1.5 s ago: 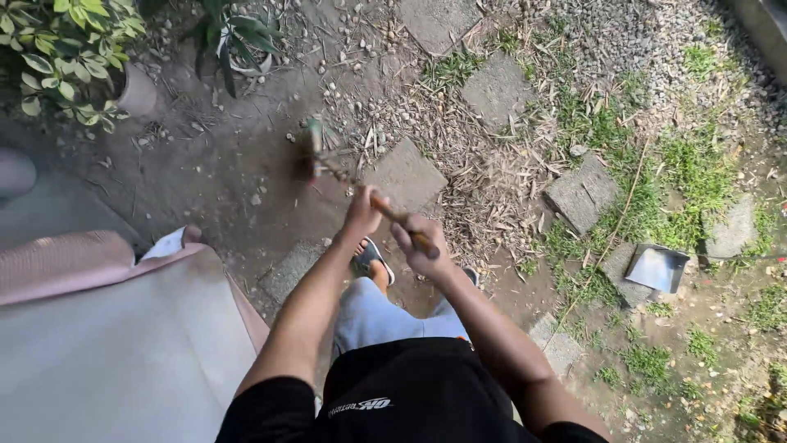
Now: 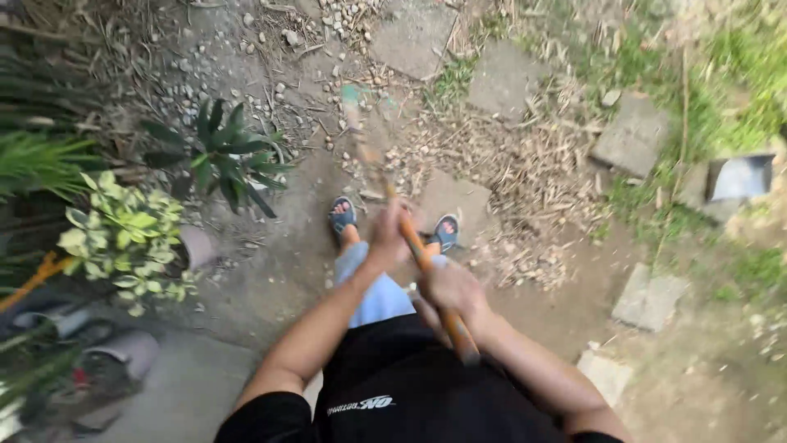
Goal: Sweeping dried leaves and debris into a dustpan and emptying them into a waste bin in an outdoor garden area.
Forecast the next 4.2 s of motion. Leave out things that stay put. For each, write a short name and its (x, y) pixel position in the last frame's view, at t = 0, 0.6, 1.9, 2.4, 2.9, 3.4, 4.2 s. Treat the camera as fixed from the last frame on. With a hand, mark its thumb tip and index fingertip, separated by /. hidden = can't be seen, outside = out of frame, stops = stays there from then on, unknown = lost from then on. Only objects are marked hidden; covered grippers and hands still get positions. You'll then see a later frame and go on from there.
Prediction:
broom with orange handle: (393, 199) (344, 183) (414, 259) (436, 242) (387, 125) (402, 74) (445, 79)
left hand: (420, 220)/(406, 210) (370, 214)/(361, 203) (429, 284)/(418, 273) (452, 273)/(441, 259) (394, 164)/(390, 148) (396, 101)/(397, 104) (433, 133)/(428, 122)
right hand: (413, 297)/(426, 303) (329, 259)/(340, 271) (417, 348)/(430, 358) (434, 347)/(447, 362) (365, 207)/(372, 213) (387, 85)/(396, 75) (408, 113)/(406, 128)

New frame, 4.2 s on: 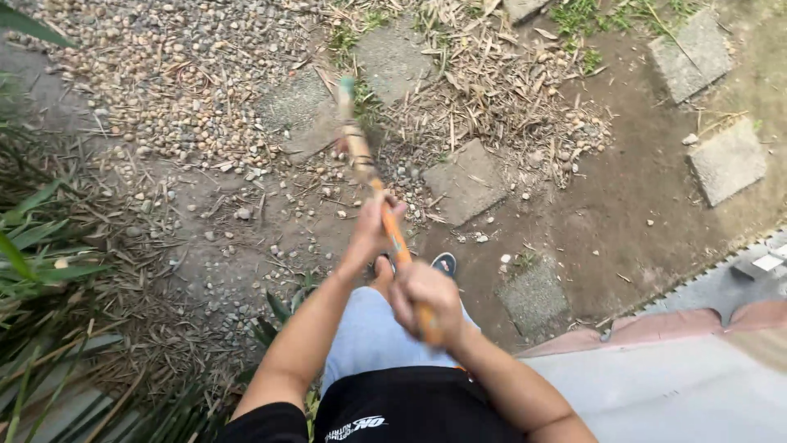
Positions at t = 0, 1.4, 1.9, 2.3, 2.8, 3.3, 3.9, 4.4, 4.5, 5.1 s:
broom with orange handle: (378, 191) (611, 202) (586, 201) (564, 151) (539, 78) outside outside outside outside outside
left hand: (406, 210)/(394, 206) (604, 213)/(583, 211) (581, 205)/(563, 205) (563, 166)/(546, 153) (559, 121)/(538, 117) (408, 6)/(395, 6) outside outside outside outside
right hand: (393, 277)/(406, 292) (698, 305)/(724, 300) (679, 281)/(711, 273) (663, 234)/(681, 238) (625, 160)/(643, 159) outside outside outside outside outside

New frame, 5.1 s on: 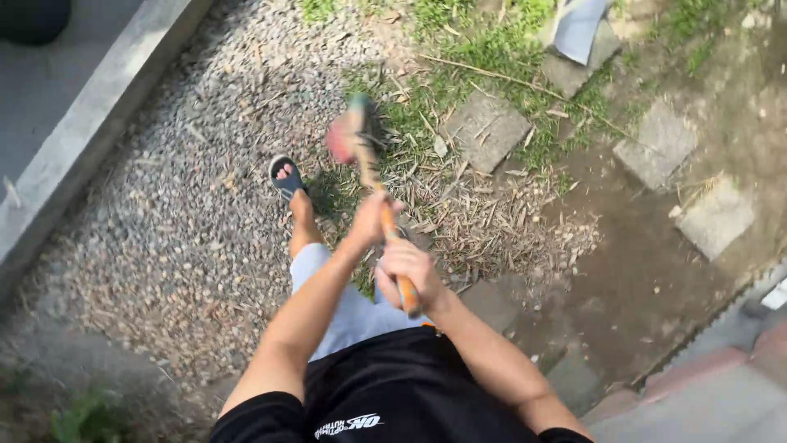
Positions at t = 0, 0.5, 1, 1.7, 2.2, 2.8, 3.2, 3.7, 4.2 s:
broom with orange handle: (378, 192) (332, 52) outside (437, 53) (438, 108) (488, 166) (510, 172) (503, 201) (491, 144)
left hand: (403, 207)/(391, 205) (359, 123)/(352, 112) (371, 60)/(370, 49) (413, 116)/(411, 103) (408, 152)/(410, 138) (440, 199)/(443, 187) (472, 193)/(484, 184) (472, 222)/(474, 212) (457, 176)/(461, 166)
right hand: (381, 272)/(394, 277) (309, 116)/(319, 130) (336, 10)/(346, 29) (396, 29)/(397, 45) (393, 96)/(392, 113) (414, 175)/(416, 200) (504, 175)/(501, 192) (478, 221)/(475, 237) (450, 168)/(449, 181)

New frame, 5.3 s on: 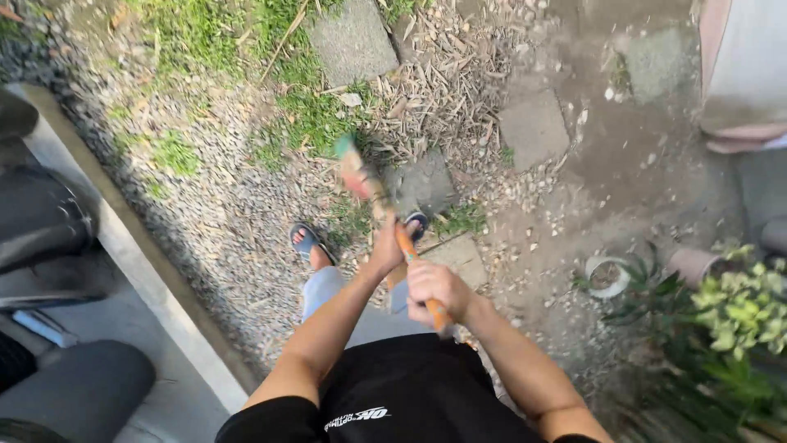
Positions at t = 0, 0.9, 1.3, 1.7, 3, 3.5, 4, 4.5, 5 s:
broom with orange handle: (389, 214) (386, 221) (413, 210) (435, 197) (421, 221) (391, 250) (434, 181) (475, 143) (515, 150)
left hand: (420, 228)/(406, 225) (415, 228)/(401, 225) (439, 222)/(425, 215) (454, 210)/(440, 208) (409, 253)/(402, 239) (380, 272)/(375, 259) (416, 209)/(412, 200) (437, 186)/(428, 178) (490, 189)/(485, 181)
right hand: (414, 309)/(431, 307) (452, 296)/(472, 294) (471, 318)/(496, 318) (460, 299)/(484, 301) (357, 256)/(361, 282) (329, 300)/(319, 323) (404, 200)/(403, 207) (457, 158)/(456, 168) (508, 189)/(508, 194)

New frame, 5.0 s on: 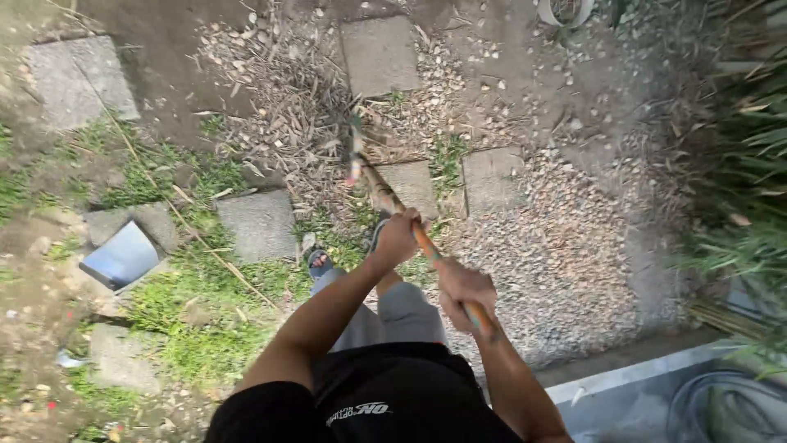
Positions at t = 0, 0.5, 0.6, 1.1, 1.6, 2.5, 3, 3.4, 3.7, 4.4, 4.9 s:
broom with orange handle: (406, 219) (413, 204) (419, 200) (395, 203) (307, 245) (96, 242) (80, 221) (51, 214) (81, 215) (52, 242) (104, 255)
left hand: (433, 228)/(423, 224) (432, 213)/(426, 209) (442, 208)/(430, 205) (432, 210)/(418, 208) (360, 243)/(348, 239) (185, 238)/(178, 234) (171, 226)/(161, 224) (158, 219)/(146, 218) (178, 226)/(167, 221) (153, 248)/(146, 237) (190, 254)/(182, 247)
right hand: (443, 290)/(448, 290) (452, 270)/(468, 279) (466, 282)/(482, 289) (441, 287)/(458, 295) (328, 360)/(338, 367) (74, 317)/(79, 319) (61, 292)/(65, 290) outside outside outside (29, 395)/(13, 394)

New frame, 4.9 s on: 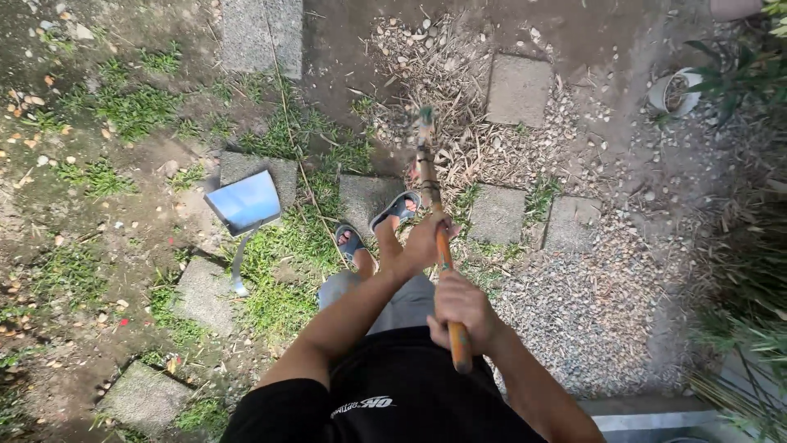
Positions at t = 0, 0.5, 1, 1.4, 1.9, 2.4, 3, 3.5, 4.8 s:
broom with orange handle: (438, 219) (406, 207) (366, 187) (403, 167) (474, 170) (507, 212) (469, 197) (443, 162) (487, 95)
long-handled metal dustpan: (243, 203) (243, 203) (243, 204) (266, 210) (346, 86) (428, 82) (461, 86) (471, 94) (473, 103)
left hand: (457, 232)/(446, 224) (367, 239)/(366, 209) (244, 275)/(232, 275) (263, 215)/(265, 224) (348, 103)/(341, 101) (450, 68)/(441, 60) (511, 41)/(505, 35) (516, 45)/(515, 41) (529, 44)/(525, 46)
right hand: (434, 319)/(447, 316) (390, 197)/(390, 202) (345, 178)/(351, 180) (395, 168)/(395, 166) (469, 161)/(475, 150) (503, 207)/(510, 205) (469, 197)/(472, 203) (447, 159)/(445, 167) (487, 80)/(484, 98)

